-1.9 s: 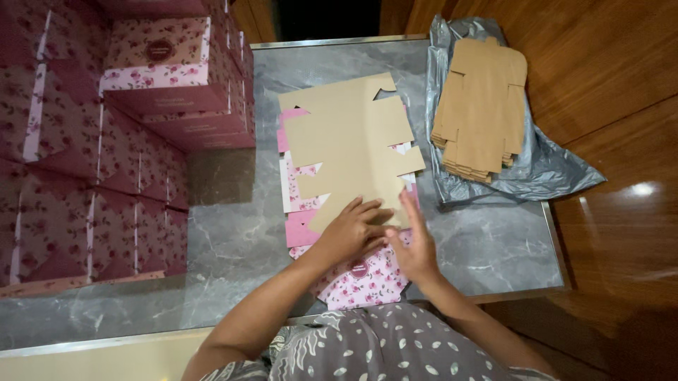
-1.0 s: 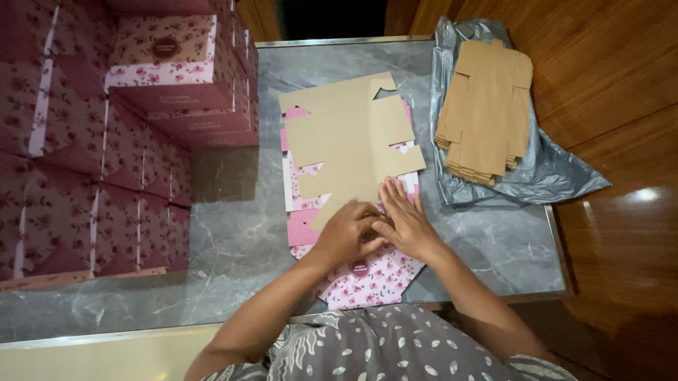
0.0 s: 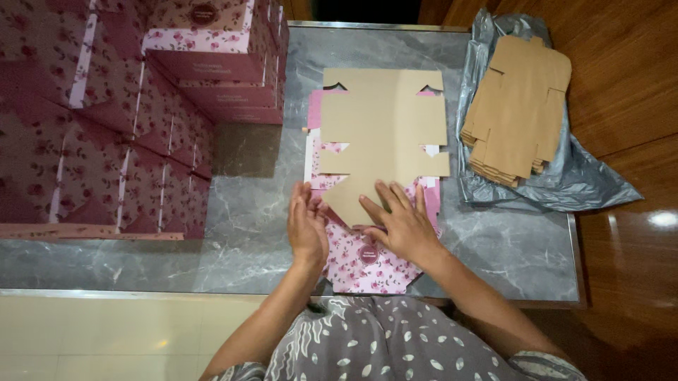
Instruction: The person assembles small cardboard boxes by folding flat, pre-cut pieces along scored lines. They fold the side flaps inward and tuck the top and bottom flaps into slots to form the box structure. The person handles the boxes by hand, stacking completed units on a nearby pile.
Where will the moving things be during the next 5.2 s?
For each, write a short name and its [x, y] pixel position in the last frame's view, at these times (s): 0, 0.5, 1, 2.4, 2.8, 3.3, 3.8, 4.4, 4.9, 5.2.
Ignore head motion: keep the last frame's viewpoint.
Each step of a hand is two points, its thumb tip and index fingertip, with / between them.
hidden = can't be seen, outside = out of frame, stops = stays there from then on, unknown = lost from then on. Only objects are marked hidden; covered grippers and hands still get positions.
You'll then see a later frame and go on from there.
pink floral box blank with tan inside: [382, 150] [382, 151] [384, 152] [385, 148] [392, 132] [391, 135] [396, 136] [377, 168] stops
left hand: [298, 197]/[299, 182] [321, 194]/[313, 180] [332, 204]/[327, 181] [406, 211]/[391, 171] [404, 191]/[406, 163] [396, 186]/[397, 173] [350, 146]/[372, 161] [399, 222]/[400, 193] [393, 213]/[395, 206] [385, 198]/[386, 196]
right hand: [366, 234]/[363, 198] [365, 237]/[361, 200] [363, 240]/[359, 200] [438, 183]/[454, 156] [452, 163]/[479, 141] [446, 151]/[449, 128] [440, 153]/[451, 147] [453, 182]/[454, 161] [392, 210]/[407, 177] [387, 209]/[402, 171]

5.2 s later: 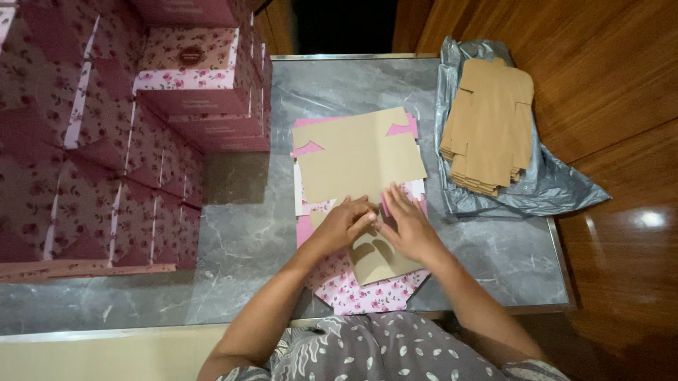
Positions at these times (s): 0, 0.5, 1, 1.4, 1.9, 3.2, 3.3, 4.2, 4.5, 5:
pink floral box blank with tan inside: [363, 190] [364, 191] [365, 195] [361, 191] [362, 196] [363, 194] [363, 194] [381, 198] stops
left hand: [373, 216]/[375, 214] [297, 244]/[279, 228] [299, 222]/[288, 212] [290, 224]/[276, 206] [310, 232]/[291, 208] [361, 234]/[334, 200] [378, 240]/[352, 201] [373, 219]/[370, 188] [388, 200]/[384, 175] [400, 213]/[392, 180]
right hand: [377, 226]/[388, 189] [369, 233]/[372, 196] [386, 225]/[393, 186] [387, 213]/[393, 172] [418, 199]/[406, 175] [359, 247]/[347, 219] [368, 246]/[351, 225] [432, 172]/[436, 156] [432, 176]/[442, 155] [414, 174]/[416, 154]

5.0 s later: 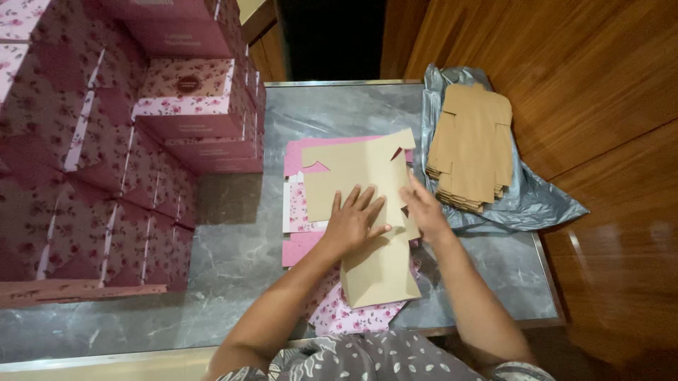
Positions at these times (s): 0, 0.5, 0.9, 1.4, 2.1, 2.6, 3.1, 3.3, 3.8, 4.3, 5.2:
left hand: [389, 230]/[381, 197] [366, 226]/[369, 191] [360, 208]/[363, 190] [375, 175]/[370, 148] [374, 177]/[376, 151] [346, 165]/[347, 133] [299, 154]/[289, 134] [296, 155]/[281, 137] [295, 145]/[287, 134] [306, 145]/[302, 130] [369, 147]/[339, 140]
right hand: [402, 191]/[403, 172] [359, 207]/[377, 178] [366, 190]/[379, 160] [403, 141]/[406, 121] [387, 148]/[398, 134] [353, 161]/[365, 143] [365, 171]/[368, 137] [351, 196]/[347, 161] [351, 197]/[352, 159] [341, 179]/[331, 156] [361, 191]/[355, 176]

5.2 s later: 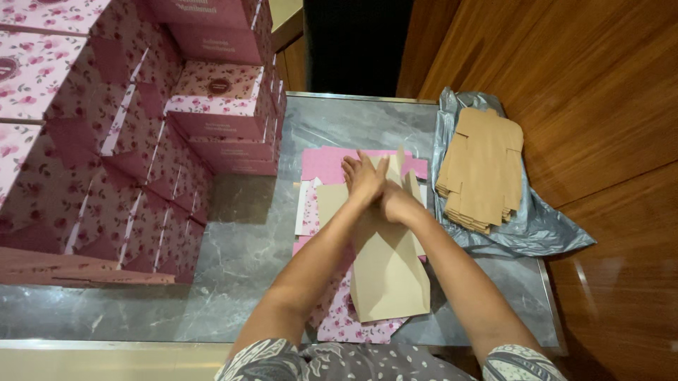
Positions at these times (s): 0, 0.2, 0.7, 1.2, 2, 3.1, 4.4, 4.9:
pink floral box blank with tan inside: [381, 228] [380, 227] [378, 228] [373, 230] [380, 234] [381, 234] [359, 207] [363, 212]
left hand: [385, 160]/[356, 151] [356, 150]/[344, 145] [361, 179]/[342, 164] [324, 180]/[316, 179] [335, 207]/[340, 181] [363, 243]/[367, 217] [378, 219]/[373, 186] [384, 235]/[387, 199]
right hand: [375, 201]/[370, 187] [369, 202]/[364, 176] [366, 207]/[364, 182] [357, 215]/[363, 183] [357, 214]/[356, 189] [379, 193]/[367, 170] [404, 162]/[408, 155] [419, 187]/[407, 168]

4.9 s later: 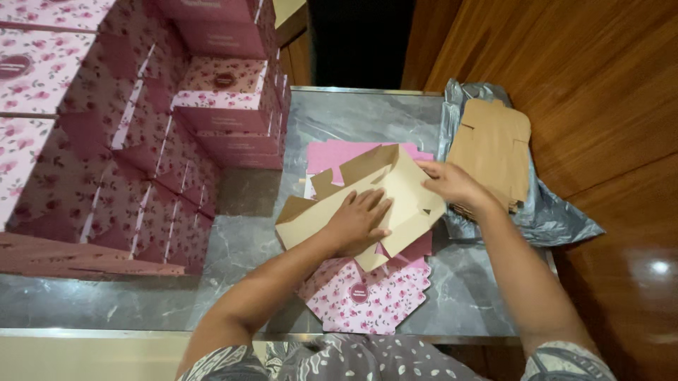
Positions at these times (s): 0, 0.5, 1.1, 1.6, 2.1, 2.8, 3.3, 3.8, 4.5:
pink floral box blank with tan inside: [366, 210] [365, 215] [356, 216] [371, 210] [367, 210] [353, 218] stops
left hand: [386, 232]/[389, 197] [391, 195]/[391, 172] [366, 162]/[357, 147] [388, 198]/[393, 190] [396, 217]/[403, 197] [384, 195]/[384, 173] [366, 187]/[364, 162] [362, 190]/[364, 163] [369, 191]/[373, 180]
right hand: [421, 184]/[409, 166] [422, 216]/[412, 183] [376, 233]/[386, 203] [429, 193]/[421, 176] [426, 194]/[415, 176] [383, 224]/[386, 193] [396, 192]/[394, 171] [367, 212]/[383, 175] [383, 225]/[398, 189]

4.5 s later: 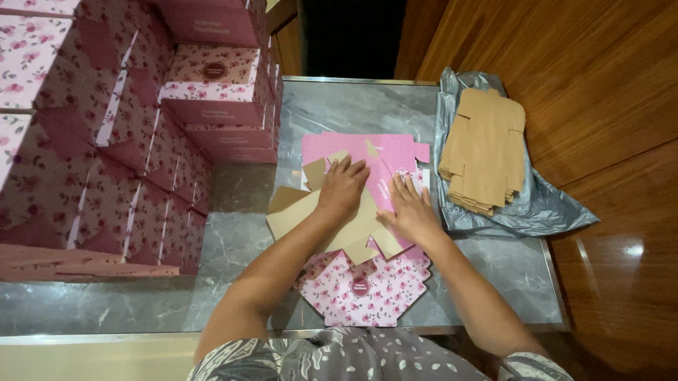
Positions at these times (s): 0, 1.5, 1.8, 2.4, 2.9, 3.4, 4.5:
pink floral box blank with tan inside: [347, 206] [349, 203] [360, 203] [323, 220] [323, 222] [323, 222] [365, 198]
left hand: [363, 180]/[367, 168] [358, 235]/[357, 205] [356, 235]/[358, 203] [350, 238]/[351, 212] [338, 246]/[340, 224] [332, 243]/[333, 227] [347, 225]/[357, 202]
right hand: [378, 214]/[392, 177] [394, 154]/[383, 147] [389, 169]/[377, 163] [324, 217]/[329, 187] [319, 220]/[325, 191] [326, 214]/[325, 188] [374, 230]/[363, 201]

